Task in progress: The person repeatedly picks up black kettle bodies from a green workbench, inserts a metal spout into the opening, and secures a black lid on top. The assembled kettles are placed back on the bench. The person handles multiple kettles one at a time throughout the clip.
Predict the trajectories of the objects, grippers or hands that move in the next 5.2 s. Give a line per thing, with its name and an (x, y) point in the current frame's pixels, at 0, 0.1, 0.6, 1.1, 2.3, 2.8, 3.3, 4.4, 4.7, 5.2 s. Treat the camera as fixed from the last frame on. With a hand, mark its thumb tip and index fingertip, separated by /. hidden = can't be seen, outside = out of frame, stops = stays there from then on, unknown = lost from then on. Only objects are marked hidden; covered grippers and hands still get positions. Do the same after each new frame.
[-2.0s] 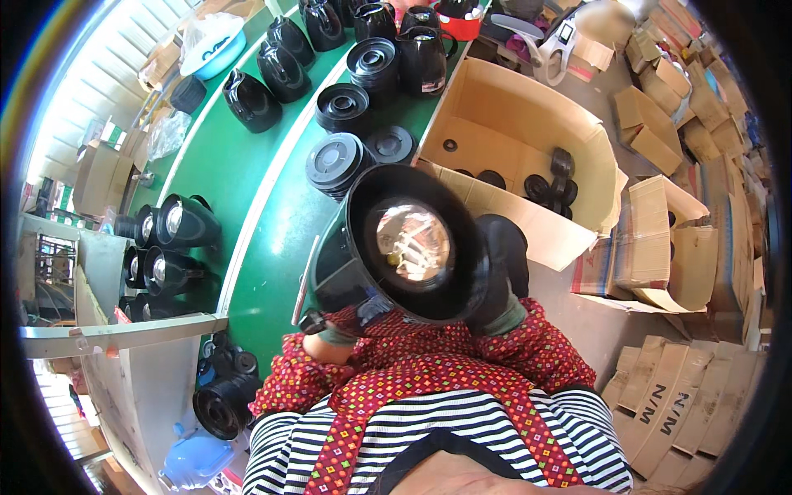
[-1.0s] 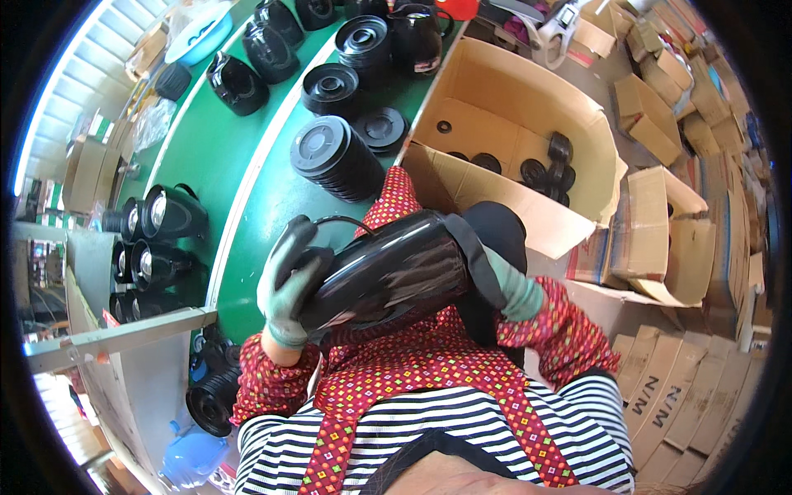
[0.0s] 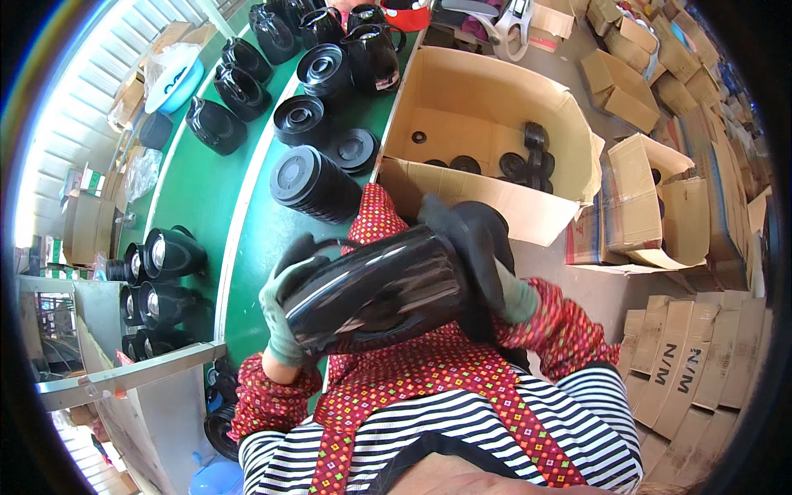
black kettle body: (375, 291) (375, 285) (378, 285) (365, 296) (423, 289) (427, 263) (421, 253) (421, 253) (421, 253) (420, 264)
metal T-handle wrench: (268, 290) (268, 290) (268, 290) (268, 290) (293, 280) (395, 164) (414, 209) (415, 229) (423, 239) (388, 215)
round black screw cap: (460, 266) (458, 262) (469, 260) (427, 288) (415, 254) (417, 252) hidden (424, 261) (424, 261) (418, 241)
left hand: (337, 286)/(321, 260) (339, 292)/(329, 268) (340, 284)/(326, 251) (367, 302)/(385, 267) (289, 314)/(274, 285) (397, 242)/(401, 159) (494, 236)/(479, 206) (395, 263)/(391, 199) (394, 232)/(405, 211) (352, 233)/(350, 216)
right hand: (453, 234)/(415, 215) (460, 260)/(422, 211) (464, 242)/(432, 203) (441, 365)/(399, 267) (407, 239)/(392, 229) (399, 203)/(384, 184) (396, 233)/(377, 223) (421, 249)/(417, 210) (451, 247)/(431, 199) (449, 283)/(429, 221)

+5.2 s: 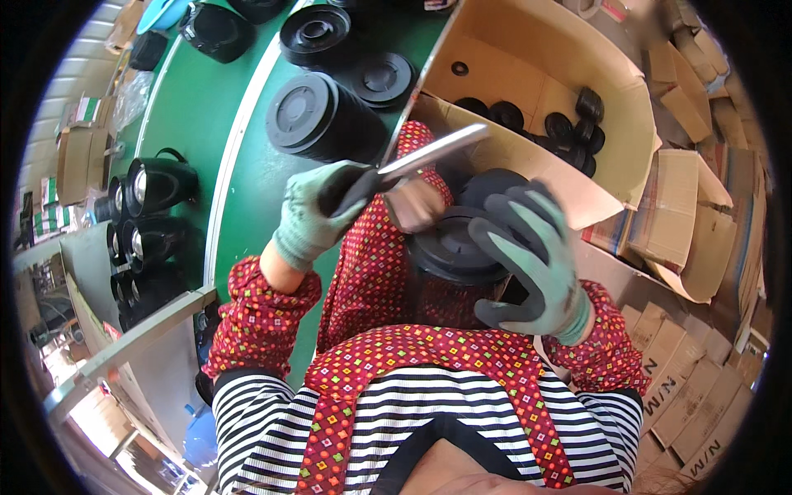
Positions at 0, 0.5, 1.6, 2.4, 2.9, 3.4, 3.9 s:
black kettle body: (455, 278) (476, 192) (192, 66) stops
black kettle body: (161, 184) (161, 184) (161, 184) (188, 203) (304, 263) (250, 270) (201, 316)
metal T-handle wrench: (418, 176) (309, 239) stops
round black screw cap: (314, 31) (314, 31) (314, 31) (314, 31) (314, 31) (314, 31) (334, 36)
left hand: (369, 198)/(370, 175) (331, 283)/(283, 230) (198, 88)/(168, 101) (226, 253)/(202, 251) (274, 274)/(278, 221) (247, 253)/(264, 214) (236, 220)/(243, 183)
right hand: (482, 296)/(480, 226) (584, 144)/(549, 107) (459, 122)/(436, 116) (223, 212)/(237, 143) (331, 248)/(306, 194) (362, 26)/(389, 32) (389, 3)/outside

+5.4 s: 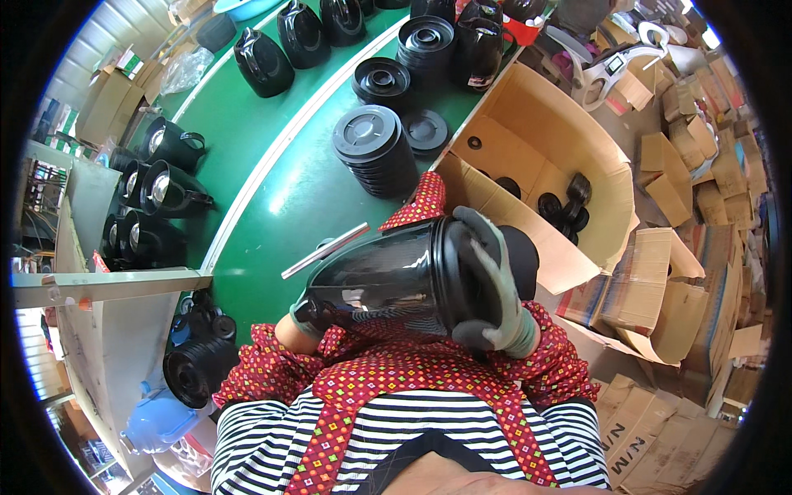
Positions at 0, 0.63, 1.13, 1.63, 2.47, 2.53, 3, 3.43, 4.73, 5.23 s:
black kettle body: (381, 280) (412, 270) (431, 283) (429, 277) (437, 258) (438, 260) (414, 269) (507, 282) hidden (474, 295)
metal T-handle wrench: (325, 250) (325, 250) (325, 250) (325, 250) (325, 250) (325, 250) (325, 250) (325, 250) hidden (489, 228)
round black screw cap: (460, 275) (505, 274) (515, 283) (513, 280) (532, 269) (531, 269) (510, 288) (564, 232) hidden (474, 261)
left hand: (391, 294)/(408, 257) (376, 262)/(356, 197) (388, 277)/(367, 194) (396, 265)/(383, 187) (392, 256)/(385, 191) (382, 244)/(371, 182) (395, 277)/(405, 248) (417, 316)/(424, 257) (544, 289)/(558, 254) (480, 260)/(474, 271)
right hand: (447, 343)/(458, 234) (516, 283)/(487, 210) (497, 261)/(481, 218) (510, 239)/(476, 216) (539, 284)/(511, 212) (542, 278)/(509, 211) (490, 342)/(500, 269) (565, 218)/(535, 196) (470, 227)/(455, 219) (479, 257)/(480, 216)

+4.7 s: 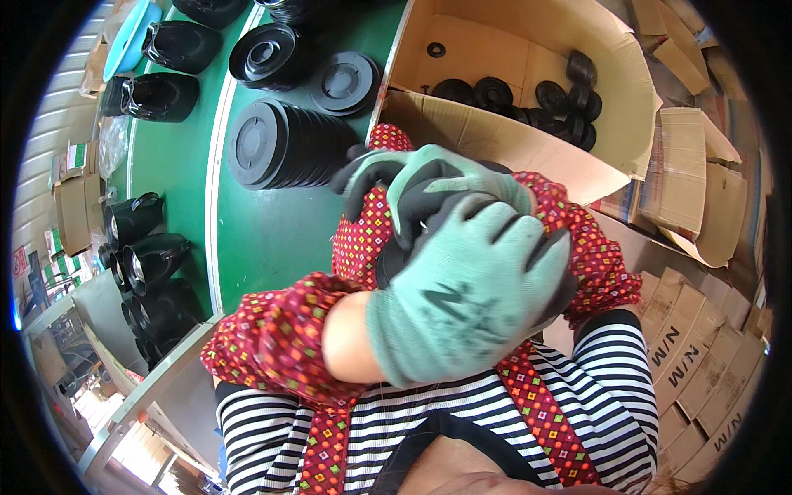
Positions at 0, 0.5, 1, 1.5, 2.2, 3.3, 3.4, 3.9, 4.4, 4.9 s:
metal T-handle wrench: hidden (436, 234) (440, 242) (483, 236) (436, 222) (440, 233) (443, 232) (436, 246) (478, 225) (414, 249)
left hand: (539, 296)/(557, 239) (390, 351)/(404, 337) (411, 228)/(423, 166) (427, 255)/(450, 216) (501, 353)/(547, 292) (433, 214)/(451, 172) (434, 211)/(453, 171) (424, 212)/(448, 162) (462, 271)/(493, 215) (534, 333)/(535, 295)
right hand: (414, 229)/(395, 215) (448, 248)/(429, 197) (458, 280)/(446, 196) (492, 224)/(461, 167) (418, 224)/(389, 183) (472, 254)/(464, 188) (475, 254)/(462, 184) (492, 246)/(465, 204) (374, 229)/(325, 191) (397, 256)/(361, 217)

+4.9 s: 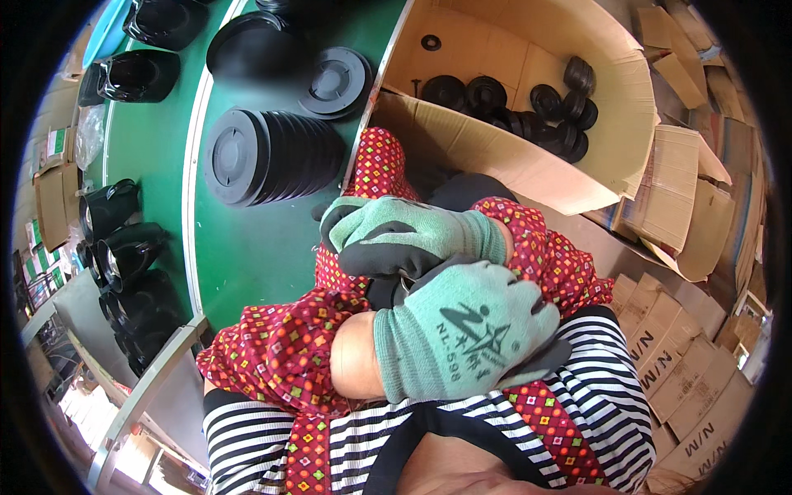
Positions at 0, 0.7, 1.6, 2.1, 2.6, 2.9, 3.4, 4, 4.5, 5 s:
black kettle body: hidden (430, 340) (363, 268) (192, 281) (142, 131) (141, 120) (146, 109) stops
black kettle body: (131, 254) (131, 254) (131, 254) (131, 254) (131, 254) (131, 254) (128, 245) (211, 339) (318, 383) (242, 301)
metal T-handle wrench: (406, 285) hidden (253, 298) stops
round black screw cap: (234, 156) (234, 156) (234, 156) (234, 156) (234, 156) (234, 156) (234, 156) (234, 156) (234, 156) (253, 136)
left hand: (518, 367)/(522, 331) (297, 297)/(288, 295) (343, 364)/(328, 353) (231, 334)/(216, 321) (147, 151)/(152, 153) (147, 124)/(148, 132) (144, 237)/(126, 249) (272, 362)/(239, 363) (322, 354)/(343, 316) (291, 309)/(276, 270)
right hand: (389, 290)/(353, 256) (449, 357)/(430, 284) (372, 215)/(356, 172) (317, 211)/(306, 194) (317, 229)/(310, 222) (316, 231)/(307, 225) (308, 239)/(301, 229) (222, 321)/(232, 274) (350, 439)/(266, 356) (260, 167)/(242, 105)

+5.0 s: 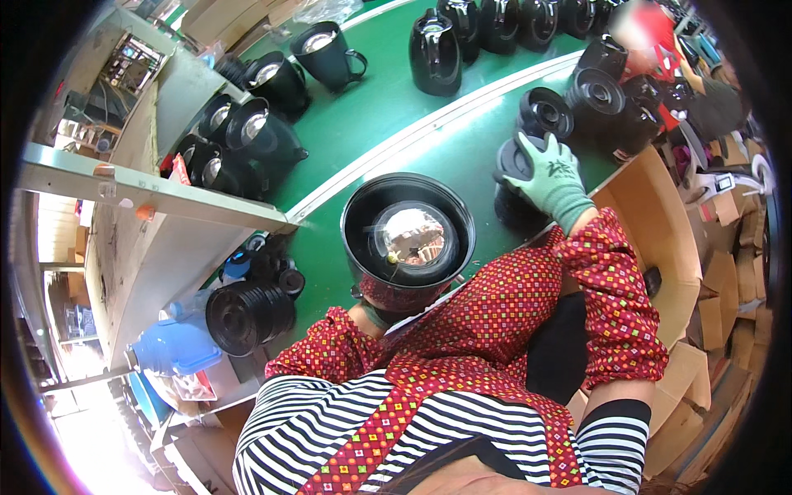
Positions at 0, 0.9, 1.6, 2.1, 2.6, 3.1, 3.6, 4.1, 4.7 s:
black kettle body: (407, 243) (508, 322) (544, 338) (553, 351) (562, 358) (567, 365) (554, 358) (554, 358) (540, 357)
round black screw cap: (520, 161) (589, 358) (601, 357) (595, 370) (612, 374) (607, 388) (605, 387) (608, 396) (606, 400)
left hand: (446, 283)/(454, 248) (472, 289)/(494, 275) (494, 308)/(504, 258) (508, 312)/(525, 272) (510, 336)/(525, 268) (514, 345)/(531, 279) (499, 327)/(518, 271) (489, 311)/(507, 272) (519, 312)/(536, 289)
right hand: (500, 179)/(518, 136) (558, 397)/(609, 303) (626, 348)/(606, 296) (635, 334)/(594, 292) (642, 377)/(610, 310) (626, 379)/(623, 314) (610, 393)/(626, 329) (606, 395)/(640, 337) (553, 425)/(618, 353)

